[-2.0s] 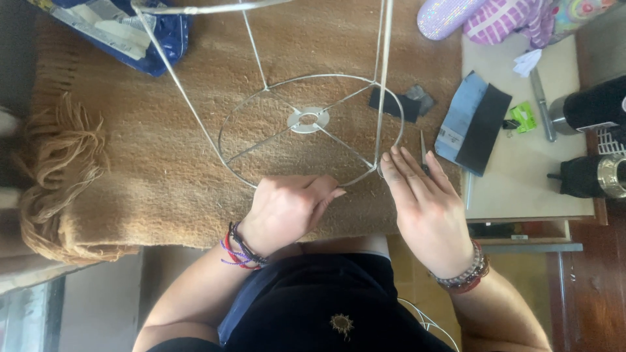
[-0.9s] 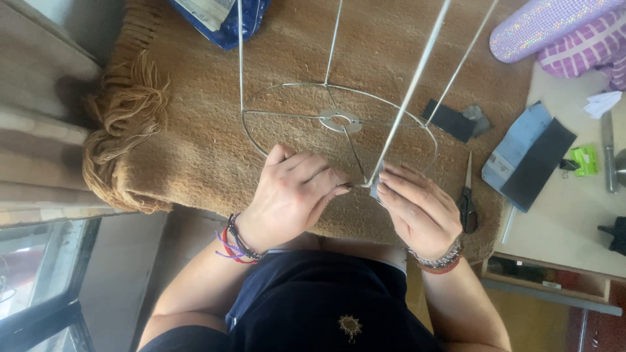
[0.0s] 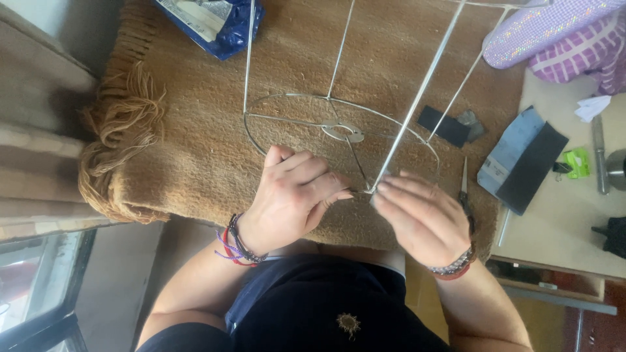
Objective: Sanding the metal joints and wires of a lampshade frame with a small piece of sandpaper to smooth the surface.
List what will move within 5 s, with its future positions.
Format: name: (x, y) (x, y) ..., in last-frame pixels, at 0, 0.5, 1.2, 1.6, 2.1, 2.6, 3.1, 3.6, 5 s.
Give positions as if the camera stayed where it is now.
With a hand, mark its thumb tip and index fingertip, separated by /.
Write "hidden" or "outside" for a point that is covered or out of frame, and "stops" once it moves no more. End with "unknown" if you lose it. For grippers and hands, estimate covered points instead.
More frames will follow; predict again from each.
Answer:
wire lampshade frame: (342, 129) (346, 130) (346, 131) (347, 134) (348, 132) (335, 140) (341, 146) (338, 116) (321, 103)
small folded piece of sandpaper: (379, 188) (382, 189) (376, 191) (392, 190) (391, 193) (398, 191) (389, 211) (355, 202) (335, 175)
left hand: (350, 192)/(343, 188) (353, 194)/(344, 189) (348, 194)/(343, 190) (350, 199)/(341, 196) (346, 201)/(341, 196) (313, 222)/(304, 217) (323, 230)/(310, 223) (312, 205)/(280, 135) (298, 174)/(311, 196)
right hand: (385, 205)/(374, 201) (389, 202)/(379, 200) (372, 197)/(367, 203) (391, 196)/(383, 203) (394, 209)/(387, 212) (399, 204)/(393, 202) (396, 219)/(387, 213) (365, 202)/(356, 197) (348, 177)/(335, 169)

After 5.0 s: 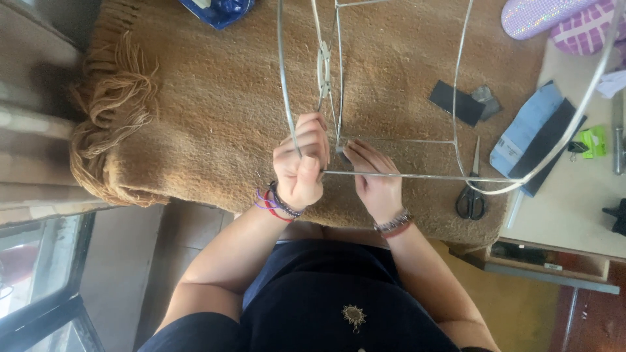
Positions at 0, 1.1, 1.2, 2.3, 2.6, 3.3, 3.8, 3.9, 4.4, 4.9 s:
wire lampshade frame: (331, 76) (328, 75) (328, 76) (311, 75) (311, 73) (311, 75) (312, 78) (314, 82) (337, 91) (337, 96)
small folded piece of sandpaper: (343, 155) (336, 147) (336, 171) (336, 151) (338, 156) (339, 147) (330, 179) (335, 160) (342, 154) hidden
left hand: (308, 155)/(320, 179) (311, 168)/(323, 185) (307, 164)/(321, 183) (266, 149)/(298, 174) (264, 146)/(296, 174) (269, 151)/(299, 176) (276, 162)/(303, 185) (281, 170)/(306, 190) (315, 198)/(327, 206) (317, 213)/(335, 209)
right hand: (357, 158)/(343, 150) (347, 151)/(332, 147) (344, 170)/(332, 169) (348, 155)/(344, 158) (347, 160)/(346, 163) (346, 153)/(342, 154) (336, 187)/(328, 189) (347, 163)/(344, 166) (349, 166)/(340, 166) (343, 193)/(334, 199)

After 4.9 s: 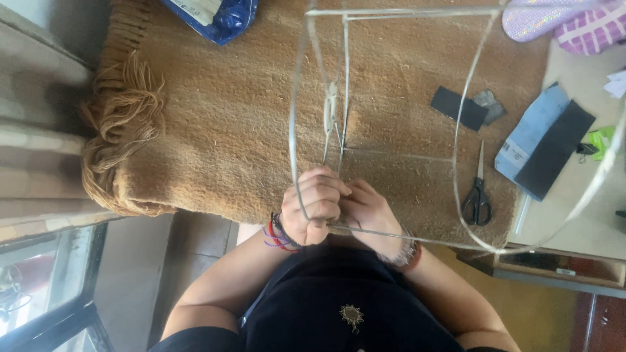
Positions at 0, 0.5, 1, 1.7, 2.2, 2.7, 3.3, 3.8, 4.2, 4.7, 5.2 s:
wire lampshade frame: (335, 110) (331, 113) (338, 113) (330, 106) (316, 96) (350, 116) (354, 124) (357, 124) (362, 125) stops
small folded piece of sandpaper: hidden hidden hidden hidden (337, 156) (423, 179) (392, 200) (412, 191) (395, 205) (380, 211) (388, 210)
left hand: (316, 227)/(335, 221) (320, 227)/(357, 206) (324, 228)/(362, 207) (313, 214)/(356, 203) (278, 188)/(314, 203) (242, 100)/(252, 136) (338, 205)/(338, 173) (352, 211)/(328, 201) (357, 212)/(327, 204) stops
right hand: (345, 203)/(336, 210) (345, 217)/(329, 222) (346, 201)/(342, 199) (346, 196)/(339, 195) (352, 161)/(337, 161) (434, 189)/(421, 186) (395, 200)/(387, 198) (419, 189)/(411, 188) (400, 203)/(391, 201) (383, 210)/(373, 207) (394, 209)/(388, 207)

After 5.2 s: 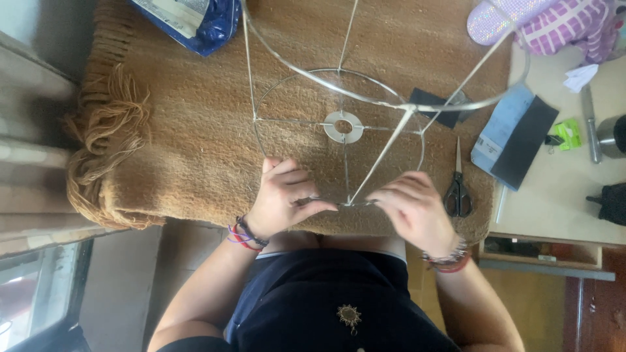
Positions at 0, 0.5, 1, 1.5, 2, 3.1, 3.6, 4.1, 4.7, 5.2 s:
wire lampshade frame: (343, 124) (340, 124) (339, 120) (340, 122) (341, 115) (343, 150) (376, 171) (373, 170) (404, 155) (362, 94)
small folded piece of sandpaper: (372, 201) (362, 202) (354, 200) (373, 198) (416, 173) (446, 170) (453, 195) (454, 184) (392, 181) (360, 166)
left hand: (340, 208)/(312, 200) (337, 206)/(308, 201) (340, 203)/(311, 198) (339, 205)/(311, 200) (348, 194)/(317, 187) (337, 224)/(302, 206) (330, 230)/(307, 213) (330, 236)/(307, 230) (334, 246)/(345, 230) (311, 201)/(314, 193)
right hand: (377, 201)/(372, 199) (366, 205)/(363, 204) (360, 201)/(350, 197) (380, 198)/(373, 195) (433, 177)/(419, 173) (454, 172)/(446, 163) (461, 197)/(457, 189) (467, 188)/(466, 183) (407, 178)/(397, 164) (353, 166)/(351, 160)

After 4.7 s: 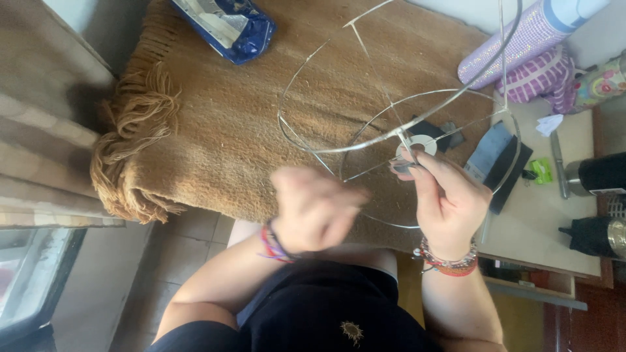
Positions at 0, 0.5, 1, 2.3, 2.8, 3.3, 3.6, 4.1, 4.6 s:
wire lampshade frame: (416, 145) (386, 93) (375, 84) (395, 94) (398, 93) (400, 97) (399, 97) (400, 105) (399, 114)
small folded piece of sandpaper: (404, 166) (378, 152) (362, 174) (380, 167) (412, 164) (393, 157) (392, 156) (401, 161) (399, 152)
left hand: (354, 214)/(363, 202) (335, 178)/(333, 177) (331, 181)/(332, 181) (357, 177)/(347, 181) (345, 164)/(349, 175) (350, 167)/(354, 177) (353, 169)/(353, 178) (355, 172)/(351, 172) (356, 150)/(354, 164)
right hand: (417, 164)/(410, 152) (372, 152)/(371, 147) (360, 170)/(349, 147) (373, 163)/(365, 131) (406, 160)/(402, 140) (389, 158)/(383, 149) (393, 163)/(391, 144) (381, 170)/(385, 166) (373, 160)/(384, 167)

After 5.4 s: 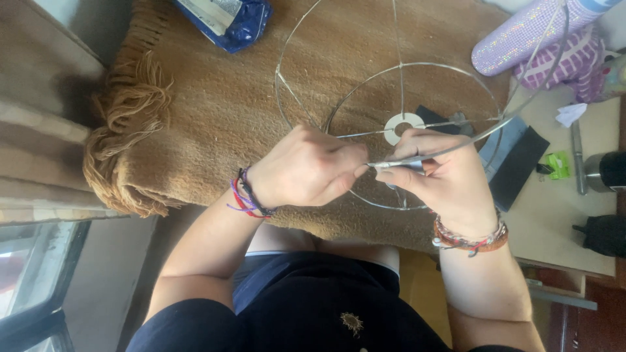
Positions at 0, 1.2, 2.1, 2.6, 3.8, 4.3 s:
wire lampshade frame: (403, 127) (382, 135) (375, 137) (347, 125) (336, 110) (349, 116)
small folded piece of sandpaper: (409, 166) (464, 170) (473, 185) (431, 173) (413, 167) (464, 164)
left hand: (357, 164)/(351, 178) (410, 161)/(414, 150) (417, 196)/(432, 189) (381, 159)/(384, 157) (391, 146)/(395, 146) (377, 156)/(365, 155)
right hand: (376, 171)/(393, 182) (444, 158)/(438, 157) (448, 164)/(456, 187) (424, 164)/(416, 160) (405, 152)/(435, 181) (463, 145)/(467, 156)

